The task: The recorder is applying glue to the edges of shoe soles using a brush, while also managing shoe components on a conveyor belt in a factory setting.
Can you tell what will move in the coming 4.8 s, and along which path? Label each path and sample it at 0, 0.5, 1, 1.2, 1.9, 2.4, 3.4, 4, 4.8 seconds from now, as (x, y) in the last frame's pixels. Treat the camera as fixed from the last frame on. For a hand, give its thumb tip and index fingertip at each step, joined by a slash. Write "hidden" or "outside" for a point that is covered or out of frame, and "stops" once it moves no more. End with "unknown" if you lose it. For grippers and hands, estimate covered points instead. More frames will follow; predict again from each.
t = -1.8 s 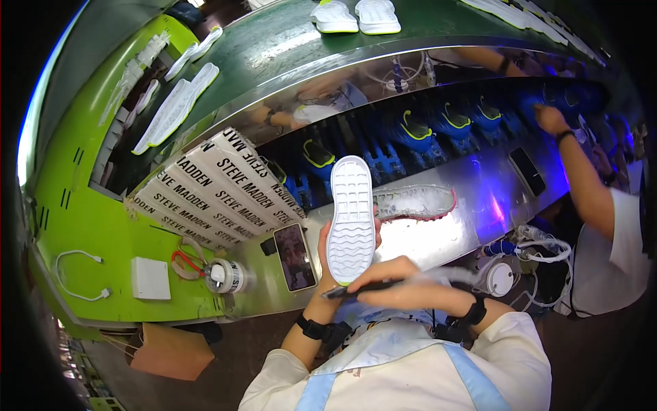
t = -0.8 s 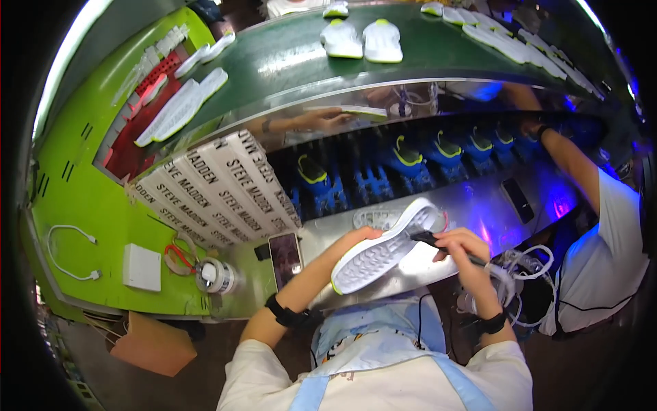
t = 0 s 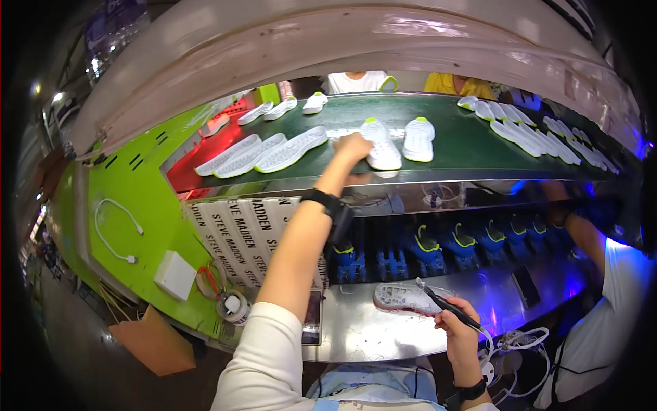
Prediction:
black glue brush with hose: (449, 306) (413, 324) (387, 352) (395, 350) (413, 338) (391, 357) (441, 344) (469, 314) (469, 309)
white shoe sole with green tip: (380, 144) (382, 305) (376, 302) (399, 312) (396, 311) (387, 302) (409, 326) (358, 195) (304, 163)
white shoe sole with green tip: (419, 140) (419, 140) (419, 140) (419, 140) (419, 140) (419, 140) (419, 140) (419, 140) (395, 253)
left hand: (366, 145)/(356, 140) (356, 299)/(383, 303) (356, 304)/(379, 301) (378, 303)/(400, 312) (377, 308)/(405, 304) (368, 299)/(397, 295) (418, 314)/(423, 320) (356, 194)/(387, 195) (379, 259)/(372, 233)
right hand: (445, 314)/(447, 301) (403, 332)/(401, 322) (378, 357)/(372, 348) (391, 358)/(381, 353) (407, 345)/(402, 336) (382, 362)/(375, 354) (423, 354)/(418, 355) (483, 311)/(466, 315) (469, 323)/(470, 298)

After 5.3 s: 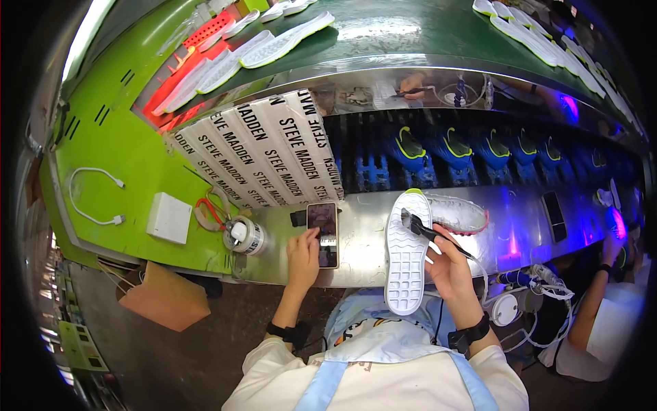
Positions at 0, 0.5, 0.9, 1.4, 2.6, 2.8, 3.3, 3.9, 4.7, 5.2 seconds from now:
black glue brush with hose: (436, 236) (426, 269) (442, 229) (452, 232) (421, 295) (440, 294) (409, 268) (441, 267) (455, 270) (451, 277)
white shoe sole with green tip: (408, 252) (417, 232) (412, 250) (421, 252) (429, 264) (394, 262) (405, 222) (404, 214) (431, 246) (425, 206)
left hand: (316, 241)/(314, 230) (387, 231)/(417, 228) (368, 251)/(378, 249) (318, 229)/(323, 223) (420, 243)/(428, 253) (420, 247)/(424, 268) (380, 220)/(409, 208) (378, 204)/(418, 202) (438, 224)/(445, 237) (402, 182)/(444, 184)
right hand: (440, 241)/(433, 226) (423, 269)/(417, 256) (446, 234)/(439, 221) (454, 237)/(447, 224) (417, 294)/(406, 287) (435, 302)/(425, 297) (406, 261)/(400, 250) (417, 266)/(408, 272) (449, 274)/(443, 274) (470, 273)/(458, 271)

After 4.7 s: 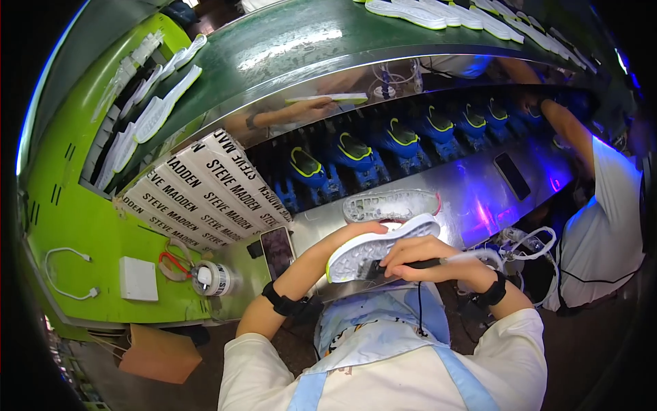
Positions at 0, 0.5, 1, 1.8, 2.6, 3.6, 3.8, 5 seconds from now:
black glue brush with hose: (411, 265) (401, 277) (443, 222) (452, 224) (360, 288) (404, 234) (378, 256) (438, 263)
white shoe sole with green tip: (380, 248) (359, 212) (164, 112) stops
white shoe sole with green tip: (406, 13) (406, 13) (406, 13) (335, 44) (340, 225) (363, 231) (352, 224) (388, 244)
left hand: (383, 224)/(396, 234) (332, 195)/(376, 185) (341, 25)/(351, 25) (297, 65)/(301, 47) (318, 236)/(341, 222) (338, 232)/(373, 218) (329, 226)/(357, 206) (394, 223)/(401, 236)
right hand: (405, 271)/(399, 272) (420, 268)/(409, 269) (464, 214)/(442, 213) (451, 232)/(445, 216) (356, 289)/(344, 279) (390, 243)/(385, 228) (362, 262)/(356, 251) (414, 274)/(407, 273)

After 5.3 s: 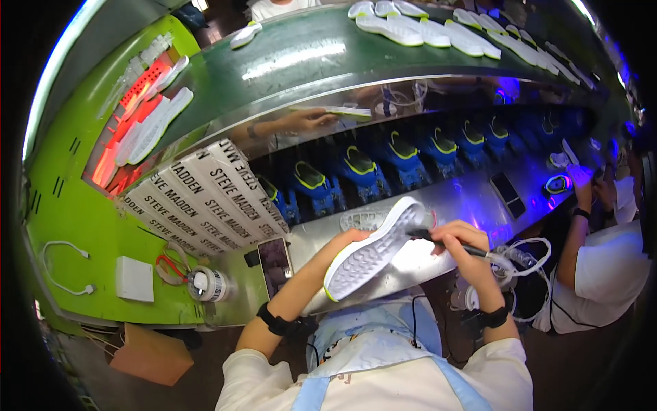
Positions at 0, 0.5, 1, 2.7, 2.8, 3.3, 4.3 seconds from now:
black glue brush with hose: (447, 242) (437, 234) (459, 234) (377, 294) (390, 302) (384, 258) (396, 293)
white shoe sole with green tip: (374, 250) (169, 120) stops
white shoe sole with green tip: (390, 30) (390, 30) (381, 38) (377, 269) (352, 283) (364, 243) (391, 254)
left hand: (372, 233)/(391, 242) (329, 47)/(348, 42) (367, 41)/(357, 38) (364, 244)/(378, 250) (371, 257)/(377, 271) (346, 239)/(377, 230) (380, 239)/(396, 245)
right hand: (445, 235)/(436, 237) (453, 227)/(438, 228) (456, 240)/(457, 224) (371, 300)/(358, 294) (389, 306)/(376, 303) (377, 259)/(373, 250) (386, 302)/(380, 299)

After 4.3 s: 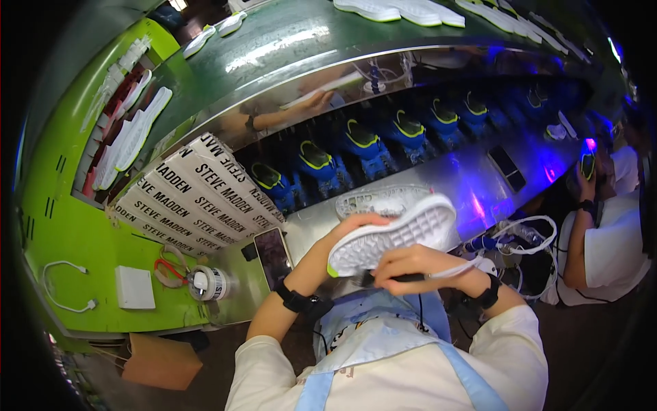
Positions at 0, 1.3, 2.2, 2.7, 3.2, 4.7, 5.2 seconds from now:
black glue brush with hose: (400, 277) (447, 206) (360, 275) (364, 278) (407, 252) (388, 273) (444, 218)
white shoe sole with green tip: (392, 236) (154, 108) stops
white shoe sole with green tip: (368, 8) (341, 9) (350, 241) (355, 227) (361, 252) (387, 237) (366, 233)
left hand: (380, 222)/(397, 226) (379, 17)/(371, 8) (323, 247)/(348, 237) (328, 220)/(359, 220) (348, 221)/(371, 229) (375, 221)/(388, 229) (357, 218)/(374, 226)
right hand: (391, 288)/(384, 285) (444, 210)/(441, 199) (357, 279)/(347, 268) (363, 287)/(352, 280) (398, 265)/(388, 257) (384, 283)/(373, 278) (440, 212)/(431, 212)

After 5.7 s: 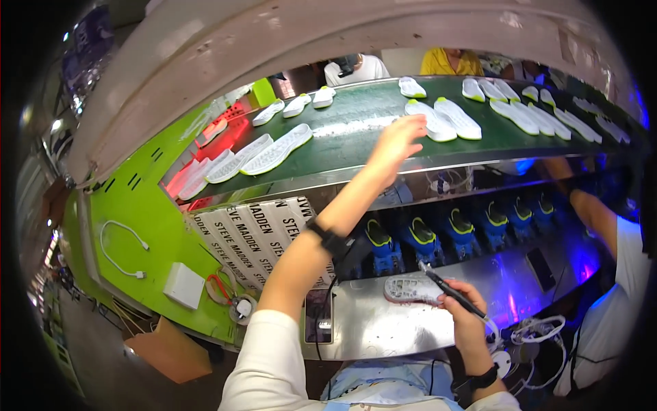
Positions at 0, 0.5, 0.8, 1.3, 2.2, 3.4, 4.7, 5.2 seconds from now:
black glue brush with hose: (454, 293) (472, 303) (437, 317) (393, 328) (438, 320) (420, 335) (473, 309) (471, 305)
white shoe sole with green tip: (431, 120) (398, 127) (351, 273) (386, 298) (400, 314) (419, 289) (313, 169) (280, 150)
white shoe sole with green tip: (458, 118) (458, 118) (458, 118) (458, 118) (458, 118) (458, 118) (458, 118) (412, 128)
left hand: (415, 128)/(421, 121) (387, 127)/(382, 119) (322, 282)/(356, 270) (367, 304)/(389, 299) (392, 293)/(418, 298) (408, 275)/(433, 285) (343, 186)/(362, 172) (397, 125)/(383, 124)
right hand: (447, 300)/(450, 286) (470, 306)/(471, 295) (431, 320)/(428, 308) (390, 335)/(389, 322) (428, 328)/(425, 313) (413, 341)/(409, 337) (483, 305)/(466, 306) (465, 310)/(468, 295)

